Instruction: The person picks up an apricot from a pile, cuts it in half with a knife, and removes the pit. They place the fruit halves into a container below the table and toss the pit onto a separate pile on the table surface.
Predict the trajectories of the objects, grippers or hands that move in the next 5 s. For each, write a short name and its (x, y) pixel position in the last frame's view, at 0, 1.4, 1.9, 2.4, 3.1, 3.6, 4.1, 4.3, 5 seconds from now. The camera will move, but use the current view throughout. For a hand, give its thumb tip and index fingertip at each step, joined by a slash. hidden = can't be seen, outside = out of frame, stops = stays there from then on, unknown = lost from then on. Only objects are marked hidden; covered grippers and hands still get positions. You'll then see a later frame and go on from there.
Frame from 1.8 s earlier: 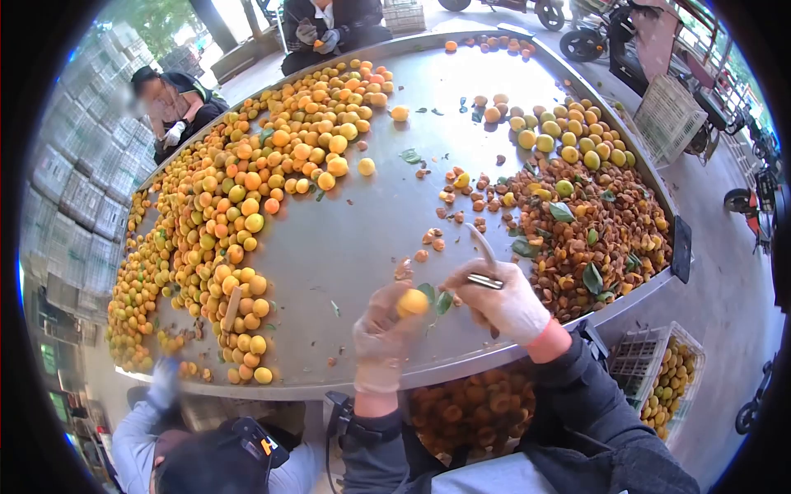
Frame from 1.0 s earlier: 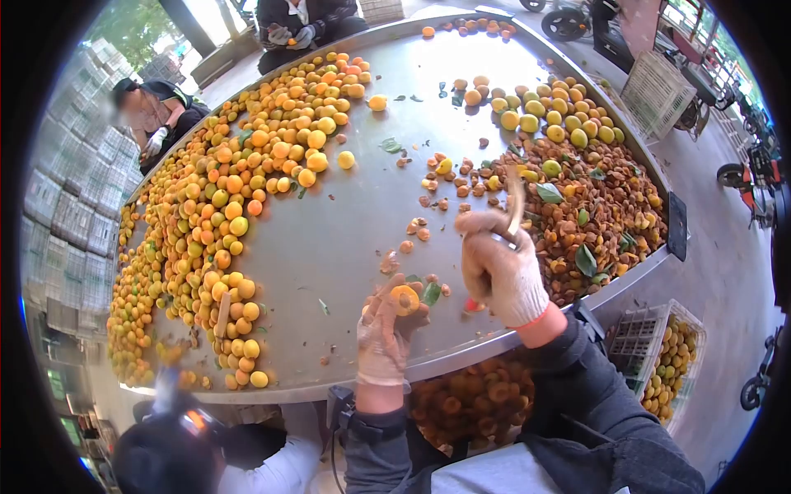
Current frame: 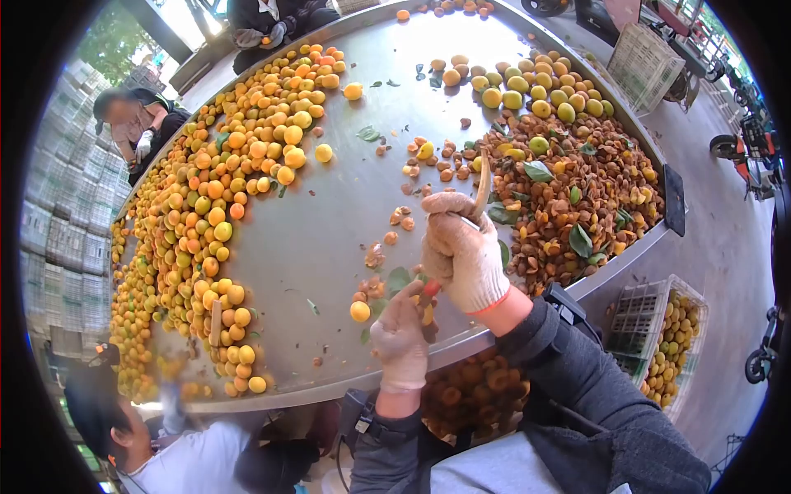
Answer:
curved knife with red handle tip: (476, 216) (449, 246) (441, 261) (413, 315) (397, 307) (364, 305) (302, 320) (292, 299) (216, 335)
yellow-green apricot: (420, 304) (458, 368) hidden hidden hidden hidden hidden hidden hidden
yellow apricot: (257, 384) (257, 384) (266, 369) (320, 315) (358, 308) (322, 313) (285, 336) (264, 353) (248, 365)
left hand: (407, 295)/(419, 284) (446, 372)/(454, 354) (273, 364)/(264, 359) (315, 327)/(312, 289) (375, 309)/(354, 280) (349, 311)/(328, 289) (306, 324)/(289, 307) (284, 344)/(273, 323) (251, 359)/(256, 337)
right hand: (437, 220)/(430, 206) (416, 257)/(414, 260) (411, 280)/(404, 276) (393, 333)/(382, 329) (389, 318)/(384, 308) (359, 323)/(341, 310) (289, 335)/(290, 311) (272, 329)/(280, 319) (193, 337)/(178, 327)

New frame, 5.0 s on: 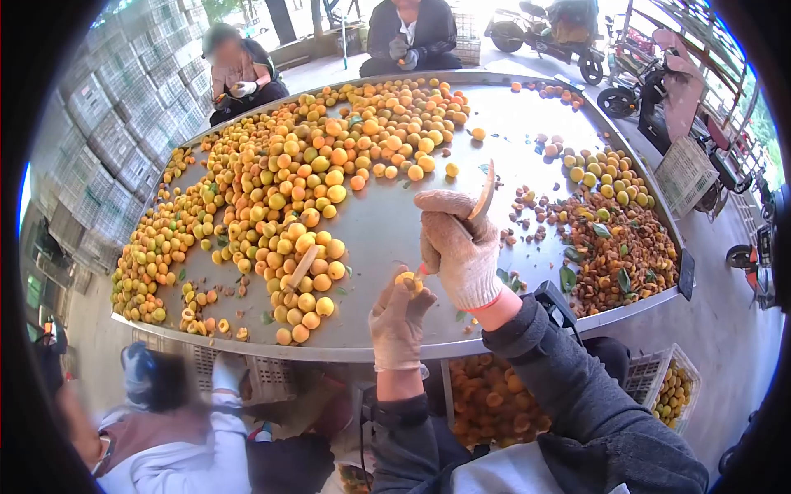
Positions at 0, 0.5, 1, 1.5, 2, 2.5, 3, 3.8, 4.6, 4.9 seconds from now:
curved knife with red handle tip: (475, 217) (463, 207) (506, 210) (478, 267) (476, 288) (470, 298) (480, 293) (487, 278) (529, 225) (514, 221)
yellow apricot: (408, 283) (413, 283) (417, 275) (433, 280) (452, 286) hidden hidden hidden hidden hidden
small yellow-orange apricot: (464, 292) (464, 292) (464, 292) (457, 275) (430, 274) (434, 277) (452, 279) hidden (462, 297) (462, 297)
left hand: (399, 285)/(403, 270) (406, 282)/(411, 274) (422, 277)/(405, 264) (428, 278)/(419, 274) (427, 271)/(431, 259) (439, 273)/(434, 260) (460, 284)/(450, 261) (450, 274)/(459, 263) (462, 274)/(464, 266) (459, 274)/(461, 268)
right hand: (429, 218)/(421, 204) (437, 204)/(434, 190) (481, 215)/(477, 202) (460, 290)/(455, 269) (467, 302)/(456, 299) (464, 307)/(455, 307) (478, 322)/(468, 328) (473, 283)/(465, 274) (494, 224)/(488, 209) (481, 221)/(474, 209)

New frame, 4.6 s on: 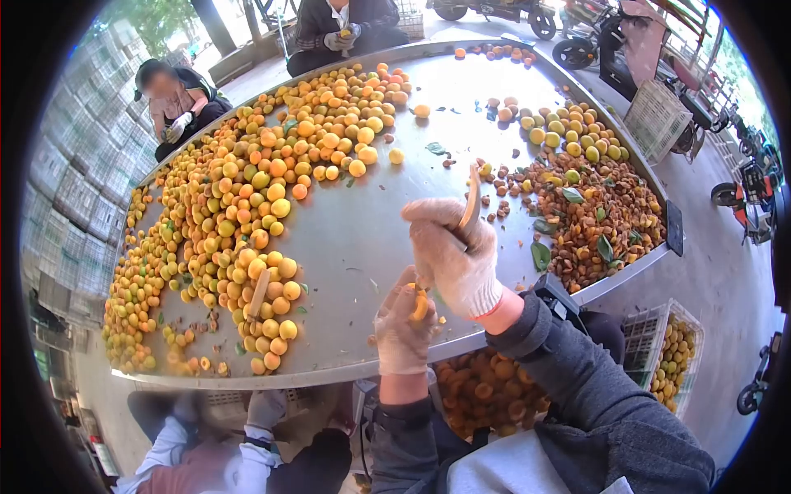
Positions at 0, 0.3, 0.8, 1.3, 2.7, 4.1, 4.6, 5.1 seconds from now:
curved knife with red handle tip: (466, 225) (449, 220) (489, 196) (442, 270) (450, 288) (499, 261) (455, 293) (435, 289)
small yellow-orange apricot: (418, 303) (418, 303) (395, 286) hidden (424, 288) hidden hidden hidden
yellow apricot: (288, 330) (288, 330) (288, 330) (288, 330) (288, 330) (388, 269) (409, 266) (408, 273)
left hand: (407, 284)/(412, 271) (403, 285)/(408, 274) (377, 281)/(389, 260) (408, 282)/(415, 265) (406, 281)/(430, 272) (378, 281)/(369, 252) (401, 280)/(394, 247) (424, 281)/(394, 249)
right hand: (421, 232)/(410, 216) (408, 228)/(397, 215) (454, 195)/(450, 189) (423, 283)/(416, 276) (429, 287)/(430, 285) (483, 278)/(471, 267) (448, 304)/(435, 297) (429, 299)/(425, 291)

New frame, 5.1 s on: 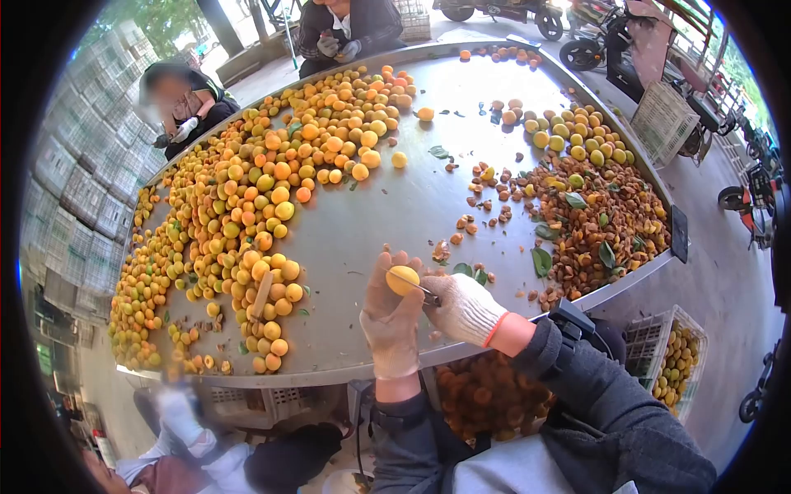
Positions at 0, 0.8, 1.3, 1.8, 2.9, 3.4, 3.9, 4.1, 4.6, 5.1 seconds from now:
curved knife with red handle tip: (431, 295) (454, 270) (444, 257) (481, 207) (401, 275) (444, 233) (511, 252) (511, 253) (462, 282) (432, 307)
yellow apricot: (402, 280) (439, 287) (388, 288) (403, 288) (365, 285) (378, 294) (435, 396) hidden hidden hidden
orange apricot: (283, 306) (283, 306) (283, 306) (283, 306) (283, 306) (283, 306) (283, 306) (283, 306) (328, 269) (378, 291)
left hand: (419, 288)/(389, 256) (436, 295)/(422, 266) (379, 285)/(385, 269) (390, 291)/(402, 277) (367, 283)/(376, 270) (368, 288)/(378, 280) (453, 395)/(454, 373) (362, 305)/(349, 284) (322, 276)/(320, 259) (356, 298)/(368, 270)
right hand: (425, 304)/(421, 297) (436, 290)/(441, 263) (416, 284)/(414, 277) (432, 208)/(425, 198) (394, 276)/(382, 268) (417, 247)/(418, 252) (492, 270)/(486, 269) (493, 267)/(488, 266) (447, 292)/(441, 287) (420, 325)/(411, 317)

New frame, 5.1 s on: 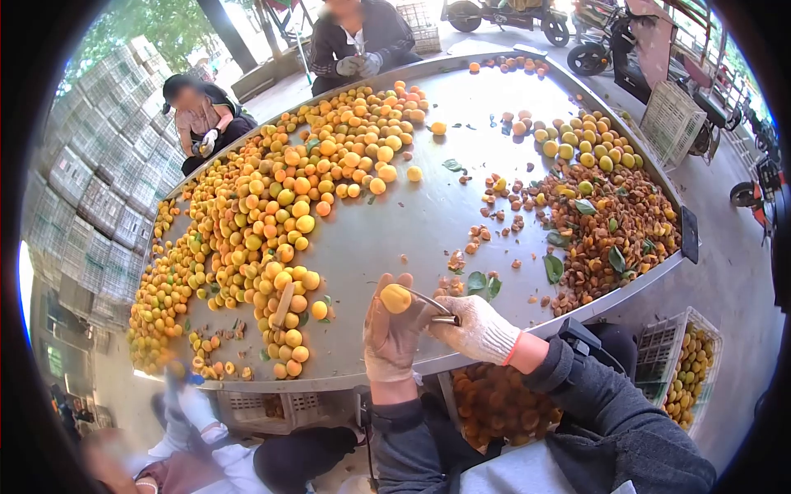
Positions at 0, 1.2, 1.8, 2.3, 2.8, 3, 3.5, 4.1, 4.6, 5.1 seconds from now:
curved knife with red handle tip: (446, 312) (455, 297) (449, 273) (446, 275) (481, 231) (440, 250) (447, 216) (420, 269) (402, 276) (485, 251)
orange apricot: (395, 298) (392, 291) (429, 293) (424, 295) (420, 297) (415, 296) (411, 294) (386, 297) (379, 297) (485, 368)
left hand: (375, 304)/(386, 278) (409, 296)/(391, 274) (438, 306)/(418, 284) (423, 298)/(427, 276) (406, 300)/(413, 281) (404, 294)/(405, 282) (400, 291)/(399, 281) (379, 294)/(372, 282) (379, 302)/(368, 289) (452, 359)/(447, 333)
right hand: (435, 329)/(427, 322) (452, 329)/(450, 328) (428, 298)/(433, 286) (427, 293)/(423, 288) (436, 228)/(429, 216) (401, 251)/(395, 237) (416, 216)/(412, 203) (403, 277)/(405, 270) (387, 295)/(392, 289) (463, 267)/(465, 270)

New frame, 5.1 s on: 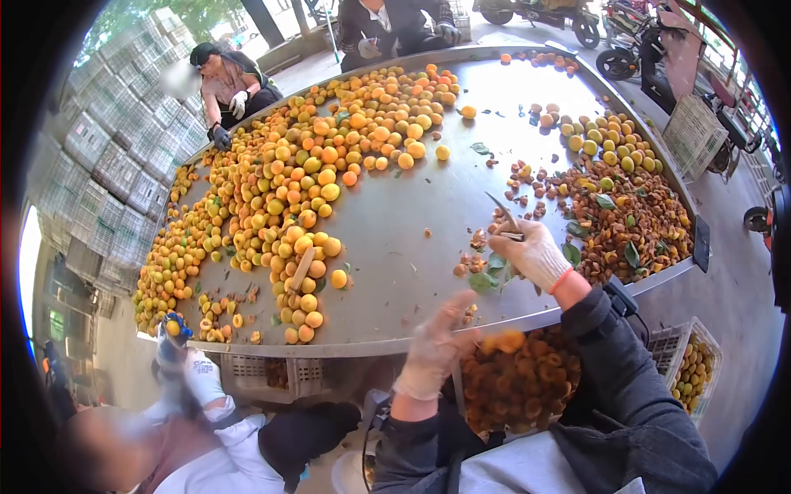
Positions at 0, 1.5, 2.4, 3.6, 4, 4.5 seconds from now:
curved knife with red handle tip: (513, 226) (454, 277) (485, 246) (508, 202) (568, 193) (667, 212)
yellow-orange apricot: (337, 279) (436, 262) (459, 261) (453, 264) (433, 265) hidden
left hand: (474, 328)/(470, 302) (443, 268)/(428, 248) (469, 271)/(454, 243) (441, 261)/(446, 252) (437, 267)/(427, 247) (513, 298)/(503, 294)
right hand: (492, 239)/(492, 243) (445, 281)/(441, 275) (459, 262)/(462, 247) (478, 198)/(475, 184) (540, 183)/(539, 174) (645, 198)/(638, 185)

